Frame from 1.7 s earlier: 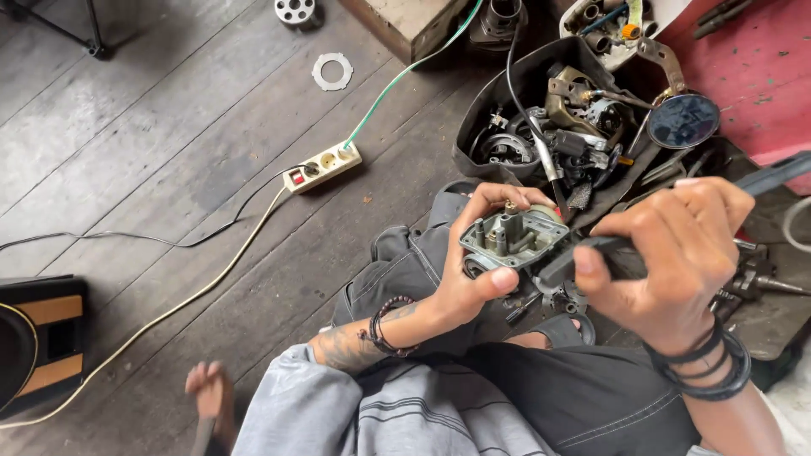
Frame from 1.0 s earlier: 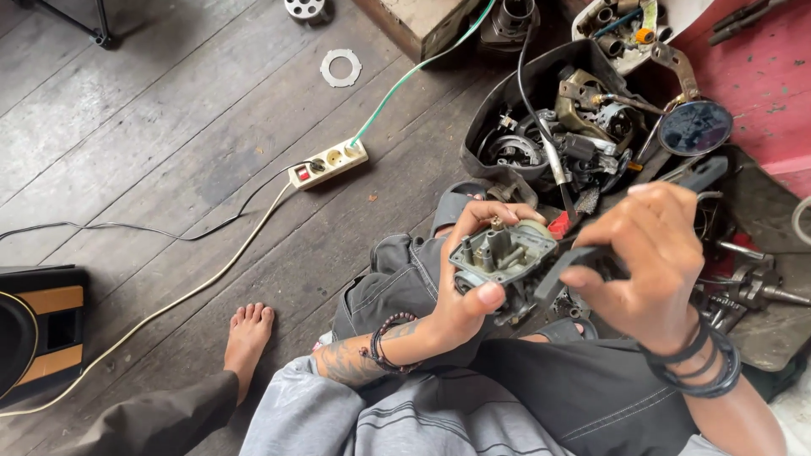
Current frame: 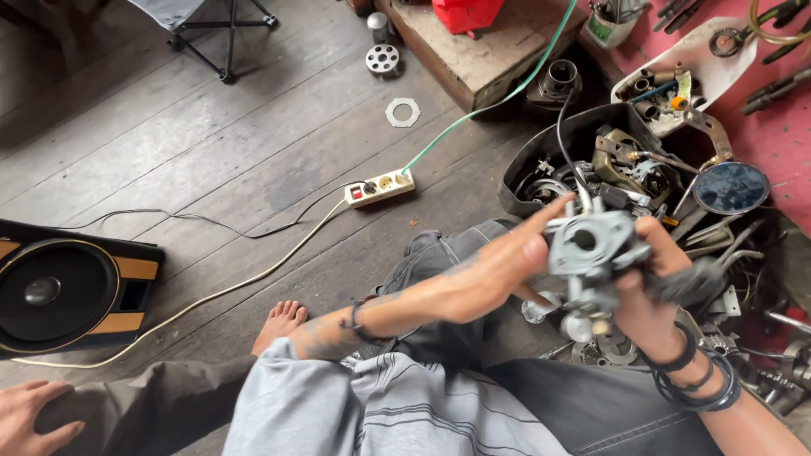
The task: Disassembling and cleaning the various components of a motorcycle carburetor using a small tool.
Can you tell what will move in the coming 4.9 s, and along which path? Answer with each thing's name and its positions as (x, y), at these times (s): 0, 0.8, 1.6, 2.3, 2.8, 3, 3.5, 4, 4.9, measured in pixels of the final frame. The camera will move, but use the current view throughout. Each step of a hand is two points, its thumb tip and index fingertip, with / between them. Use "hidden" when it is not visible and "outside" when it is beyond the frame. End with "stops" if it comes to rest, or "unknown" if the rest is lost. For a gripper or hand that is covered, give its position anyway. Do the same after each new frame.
grey metal carburetor body: (590, 260) (578, 202) (582, 206) (560, 286) (549, 293) (554, 288) (565, 284) (597, 246) (539, 226)
dark grey cleaning brush: (672, 284) (635, 211) (638, 208) (639, 309) (611, 335) (618, 331) (618, 331) (645, 297) (640, 246)
left hand: (531, 245)/(561, 177) (274, 163)/(218, 128) (154, 220)/(110, 233) (502, 275)/(508, 229) (451, 237)/(451, 206) (465, 242)/(462, 209) (373, 88)/(348, 44) (558, 193)/(577, 169) (519, 218)/(545, 188)
right hand: (606, 285)/(626, 241) (614, 203)/(585, 224) (607, 209)/(599, 200) (566, 307)/(585, 264) (553, 323)/(571, 278) (559, 318)/(578, 272) (566, 319)/(589, 278) (591, 273)/(629, 236) (600, 250)/(622, 250)

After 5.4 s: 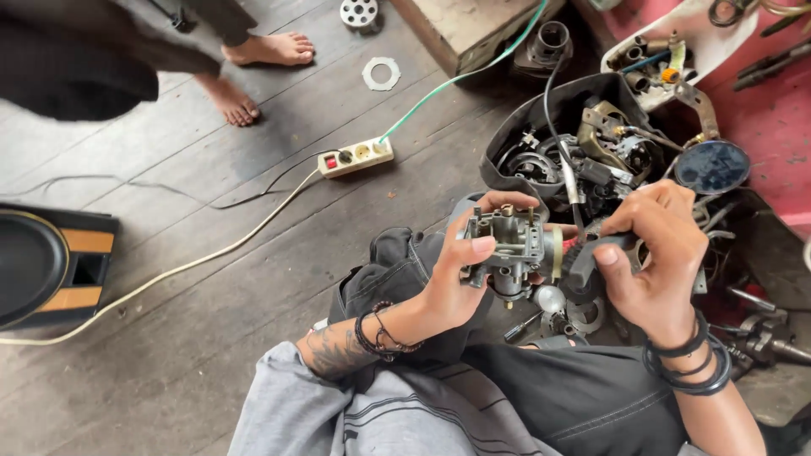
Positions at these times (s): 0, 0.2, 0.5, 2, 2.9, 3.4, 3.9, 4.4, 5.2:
grey metal carburetor body: (513, 248) (495, 248) (479, 244) (487, 239) (537, 260) (617, 302) (672, 345) (576, 270) (508, 235)
dark grey cleaning brush: (615, 247) (594, 253) (573, 238) (582, 230) (634, 276) (747, 350) outside (631, 265) (587, 251)
left hand: (485, 245)/(531, 202) (467, 245)/(513, 202) (441, 239)/(495, 198) (446, 233)/(503, 193) (499, 234)/(567, 219) (590, 270)/(666, 272) (663, 342)/(700, 313) (560, 258)/(601, 232) (518, 304)/(533, 156)
right hand: (587, 244)/(602, 240) (567, 255)/(585, 242) (549, 234)/(575, 222) (554, 235)/(579, 226) (603, 272)/(627, 264) (715, 321)/(734, 337) (724, 399)/(754, 403) (573, 321)/(625, 261) (590, 271)/(590, 236)

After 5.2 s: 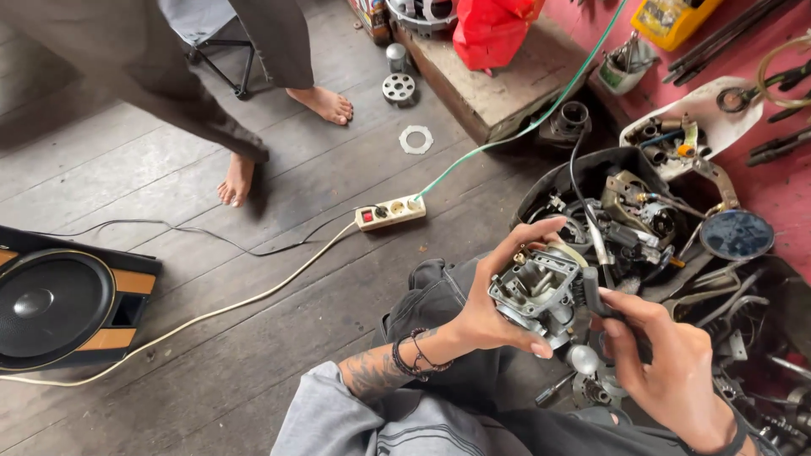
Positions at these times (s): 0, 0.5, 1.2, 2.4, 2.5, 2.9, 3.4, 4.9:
grey metal carburetor body: (539, 291) (537, 280) (587, 305) (732, 404) (739, 431) outside (673, 438) (707, 375)
dark grey cleaning brush: (608, 308) (598, 333) (642, 358) outside outside outside outside outside
left hand: (551, 354)/(557, 224) (531, 312)/(552, 229) (587, 335)/(603, 265) (719, 440)/(749, 356) outside/(756, 377) outside outside/(703, 388) (716, 436)/(741, 324)
right hand: (612, 327)/(610, 294) (616, 349)/(596, 315) (630, 382)/(608, 357) outside outside outside outside outside

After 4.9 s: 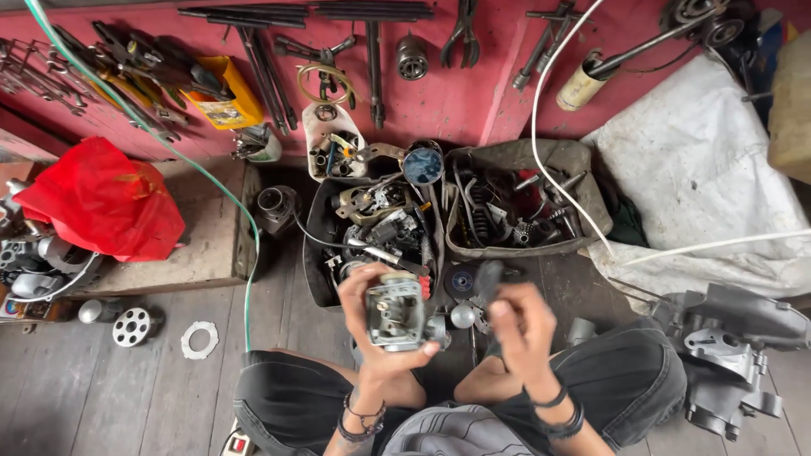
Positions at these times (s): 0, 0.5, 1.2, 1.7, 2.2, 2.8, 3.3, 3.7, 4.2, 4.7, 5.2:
grey metal carburetor body: (398, 314) (420, 301) (414, 314) (432, 321) (449, 319) (431, 308) (415, 308) (416, 303) (438, 310) stops
dark grey cleaning brush: (497, 289) (505, 332) (461, 337) (483, 349) (480, 349) (465, 343) (449, 350) (445, 356) (466, 336) stops
left hand: (436, 338)/(377, 269) (451, 333)/(408, 256) (432, 349)/(402, 270) (449, 358)/(423, 276) (467, 349)/(440, 273) (447, 342)/(424, 267) (438, 339)/(408, 269) (442, 333)/(404, 266) (478, 348)/(423, 272) (478, 344)/(421, 273) (475, 347)/(423, 264)
right hand: (491, 310)/(489, 305) (506, 334)/(492, 317) (473, 346)/(474, 336) (490, 352)/(492, 343) (480, 349)/(481, 340) (472, 354)/(473, 348) (466, 361)/(467, 354) (455, 367)/(456, 358) (480, 336)/(466, 330) (472, 345)/(460, 347) (481, 346)/(475, 341)

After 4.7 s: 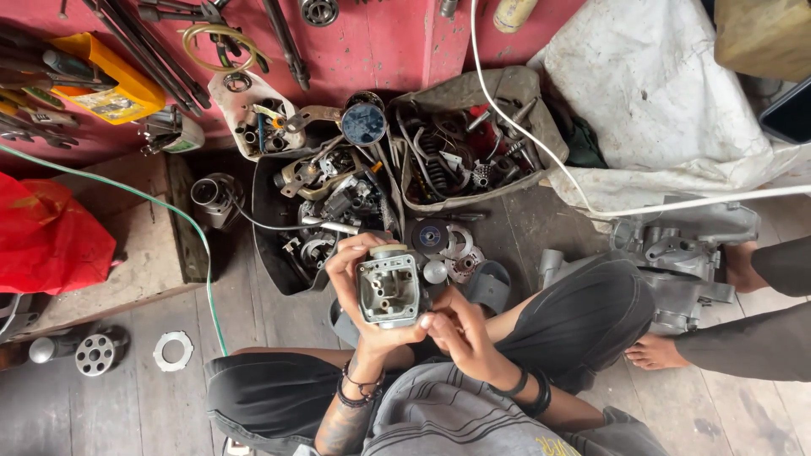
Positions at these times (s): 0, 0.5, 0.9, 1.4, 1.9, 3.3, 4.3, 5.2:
grey metal carburetor body: (390, 288) (392, 284) (408, 265) (408, 266) (413, 280) (410, 280) (410, 286) (393, 296)
dark grey cleaning brush: (432, 304) (436, 304) (503, 258) (462, 274) (472, 275) (758, 146) (441, 312) (430, 320)
left hand: (444, 317)/(368, 254) (441, 321)/(369, 243) (381, 304)/(403, 208) (417, 291)/(408, 230) (417, 299)/(422, 244) (400, 296)/(410, 247) (428, 313)/(403, 258) (420, 331)/(385, 273)
right hand: (441, 310)/(430, 314) (450, 309)/(443, 305) (515, 250)/(496, 247) (455, 263)/(463, 257) (464, 272)/(471, 266) (748, 144)/(760, 142) (436, 313)/(438, 338) (433, 318)/(439, 346)

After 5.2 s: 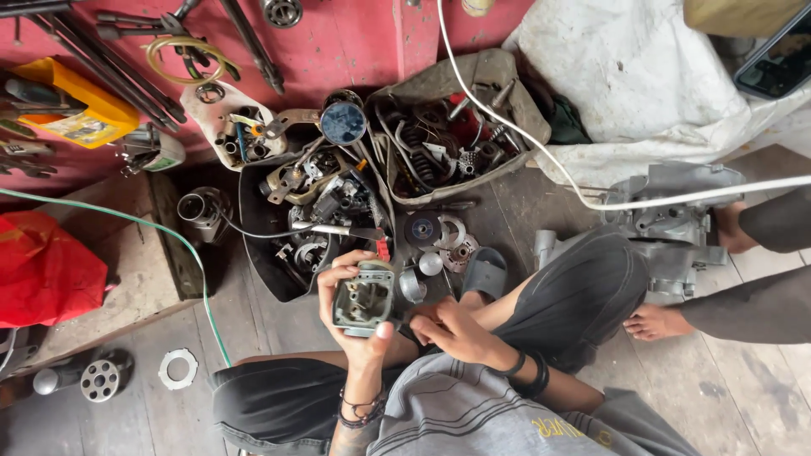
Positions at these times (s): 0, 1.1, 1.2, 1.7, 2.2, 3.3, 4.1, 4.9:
grey metal carburetor body: (365, 300) (359, 337) (353, 343) (382, 329) (400, 286) (408, 257) (383, 234) (398, 262)
dark grey cleaning brush: (411, 317) (427, 299) (425, 295) (453, 269) (492, 228) (426, 230) (483, 222) (467, 240)
left hand: (395, 332)/(356, 278) (402, 385)/(349, 310) (401, 380)/(343, 316) (432, 354)/(383, 313) (458, 309)/(381, 246) (388, 274)/(375, 173) (390, 268)/(396, 198) (408, 302)/(413, 212)
right hand: (412, 315)/(422, 341) (426, 292)/(428, 292) (410, 296)/(419, 293) (452, 263)/(456, 263) (485, 258)/(489, 237) (414, 249)/(423, 229) (485, 219)/(471, 209) (454, 240)/(453, 241)

